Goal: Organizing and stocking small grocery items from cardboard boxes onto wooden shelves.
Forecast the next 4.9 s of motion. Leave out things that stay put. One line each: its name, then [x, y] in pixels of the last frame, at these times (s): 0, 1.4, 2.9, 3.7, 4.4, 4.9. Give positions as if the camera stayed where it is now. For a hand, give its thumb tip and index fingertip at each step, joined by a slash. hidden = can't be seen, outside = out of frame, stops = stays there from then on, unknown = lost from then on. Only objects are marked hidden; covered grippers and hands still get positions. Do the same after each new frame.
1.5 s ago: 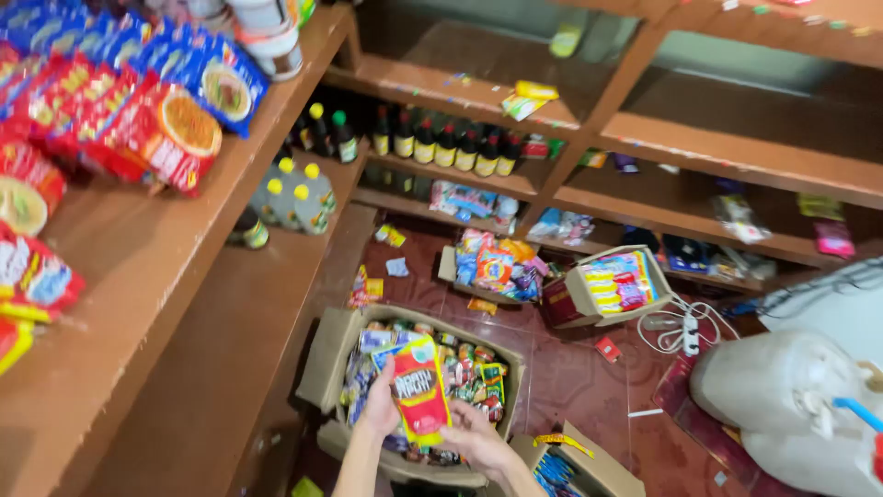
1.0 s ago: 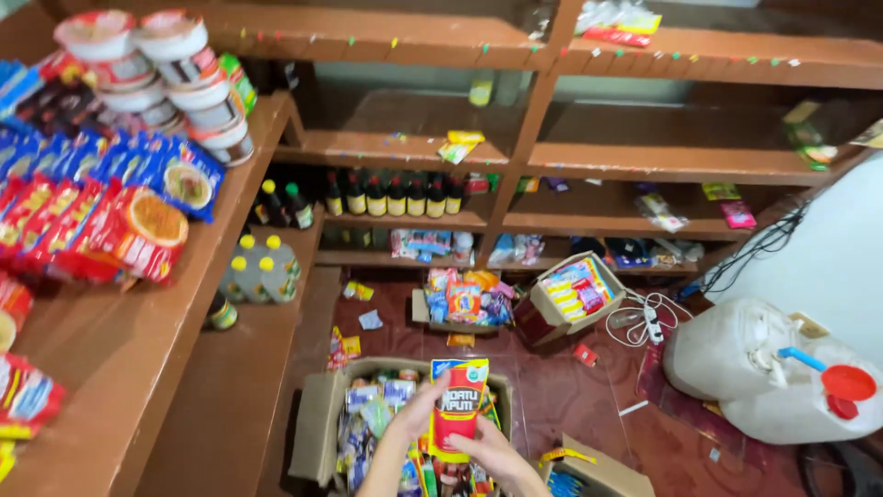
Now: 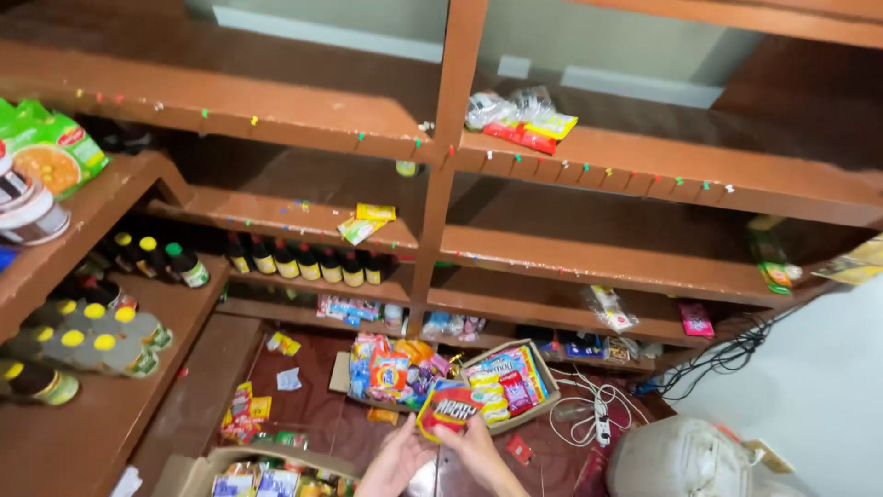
red and yellow Datu Puti pouch: [450, 411] [422, 329] [353, 65] [358, 78] [349, 65] [387, 58]
left hand: [408, 418]/[428, 418] [392, 357]/[409, 350] [347, 80]/[331, 59] [354, 114]/[339, 77] [337, 107]/[324, 87] [337, 108]/[332, 86]
right hand: [437, 433]/[445, 408] [444, 319]/[425, 314] [356, 94]/[367, 76] [363, 118]/[371, 88] [359, 109]/[369, 91] [390, 97]/[404, 76]

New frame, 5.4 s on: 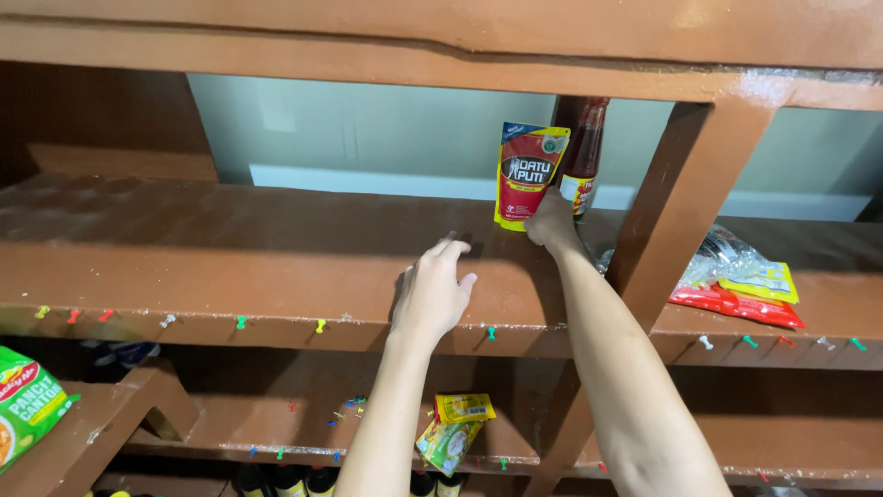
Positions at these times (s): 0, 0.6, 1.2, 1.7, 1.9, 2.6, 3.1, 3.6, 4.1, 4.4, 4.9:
left hand: [471, 277]/[463, 247] [465, 278]/[459, 252] [465, 279]/[462, 256] [466, 276]/[463, 257] [466, 279]/[463, 258] [467, 276]/[463, 250] [466, 269]/[459, 245] outside outside outside outside
right hand: [529, 220]/[542, 198] [528, 210]/[535, 198] [532, 211]/[543, 196] [531, 210]/[543, 197] [531, 209]/[545, 197] [534, 206]/[543, 195] [520, 219]/[550, 200] outside outside outside outside

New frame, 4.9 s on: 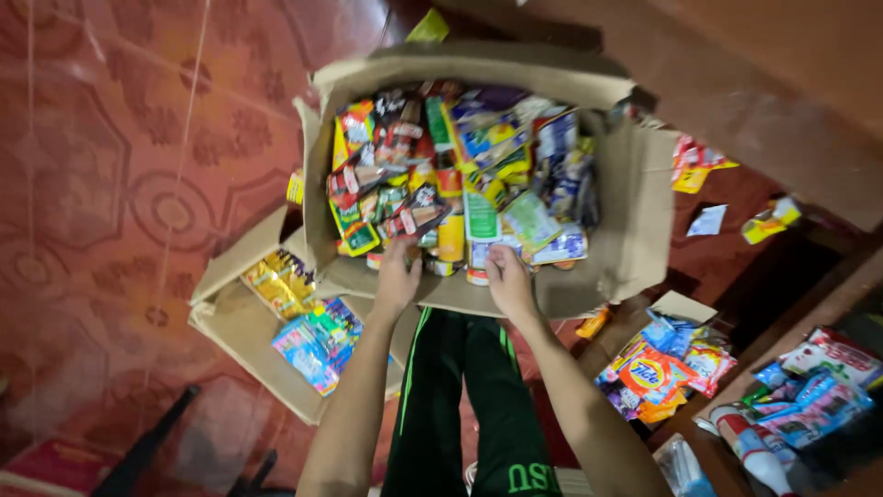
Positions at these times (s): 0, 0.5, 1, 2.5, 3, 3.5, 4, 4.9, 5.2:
black Mang Tomas sauce pouch: [364, 177] [364, 177] [386, 163] outside outside hidden hidden hidden outside
left hand: [418, 262]/[415, 242] [388, 207]/[377, 169] [391, 210]/[375, 185] [586, 387]/[581, 385] outside outside outside outside outside
right hand: [488, 259]/[492, 249] [445, 181]/[455, 169] [425, 149]/[451, 111] [708, 425]/[693, 423] outside outside outside outside outside

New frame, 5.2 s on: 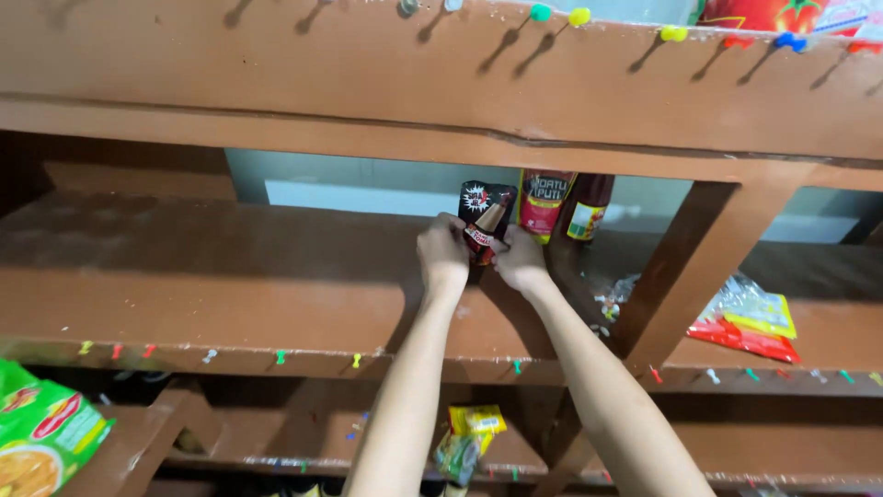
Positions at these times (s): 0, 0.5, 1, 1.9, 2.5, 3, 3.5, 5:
black Mang Tomas sauce pouch: [484, 222] [485, 214] [482, 210] [486, 202] [484, 209] [484, 207] [486, 208] [489, 291]
left hand: [455, 231]/[457, 224] [463, 237]/[464, 217] [467, 255]/[461, 214] [465, 264]/[465, 233] [472, 263]/[467, 237] [477, 264]/[470, 231] [484, 260]/[481, 228] outside
right hand: [494, 241]/[502, 246] [493, 229]/[502, 228] [503, 237]/[506, 226] [507, 249]/[492, 237] [507, 256]/[496, 233] [501, 256]/[493, 225] [497, 255]/[491, 222] outside

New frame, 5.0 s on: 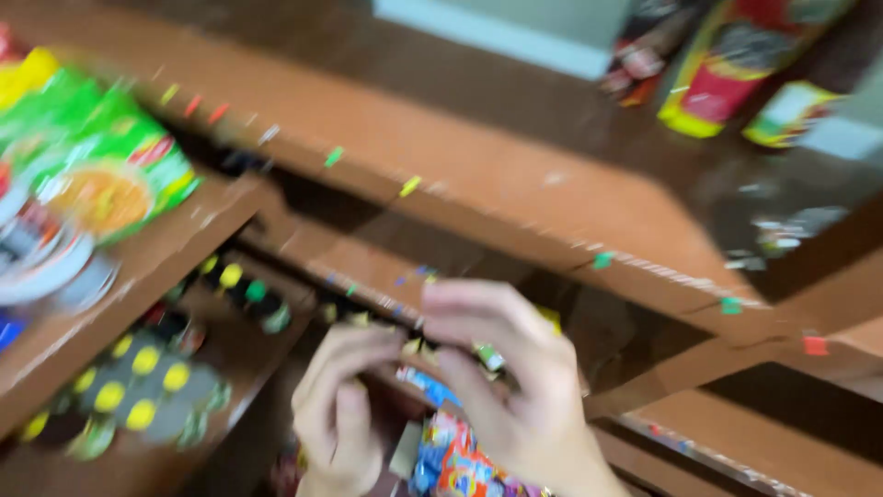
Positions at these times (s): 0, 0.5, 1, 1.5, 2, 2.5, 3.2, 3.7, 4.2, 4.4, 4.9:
left hand: [353, 385]/[389, 348] outside outside outside outside outside outside outside outside outside outside/[753, 438]
right hand: [443, 350]/[437, 324] outside outside outside outside outside outside outside outside outside outside/[737, 477]

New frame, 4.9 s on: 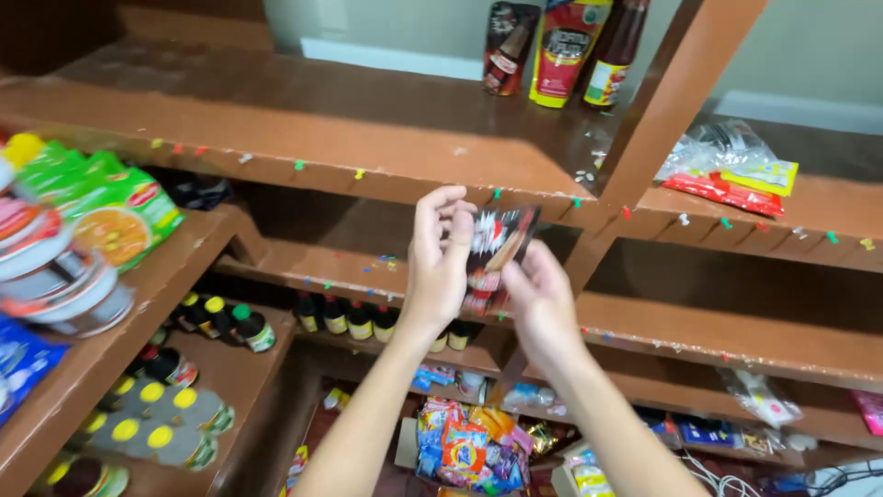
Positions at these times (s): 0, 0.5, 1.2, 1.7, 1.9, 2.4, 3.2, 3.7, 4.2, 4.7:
black Mang Tomas sauce pouch: [495, 258] [502, 107] [495, 79] [495, 66] stops
left hand: [465, 213]/[462, 197] [479, 119]/[472, 118] [473, 89]/[467, 83] [474, 123]/[475, 90] [474, 125]/[477, 94] [493, 126]/[482, 83] [505, 127]/[481, 88] [502, 127]/[479, 96] stops
right hand: [505, 263]/[496, 243] [516, 132]/[517, 101] [515, 97]/[519, 103] [519, 94]/[520, 98] [521, 90]/[522, 94] [519, 89]/[521, 94] [522, 108]/[527, 94] [524, 112]/[522, 100] stops

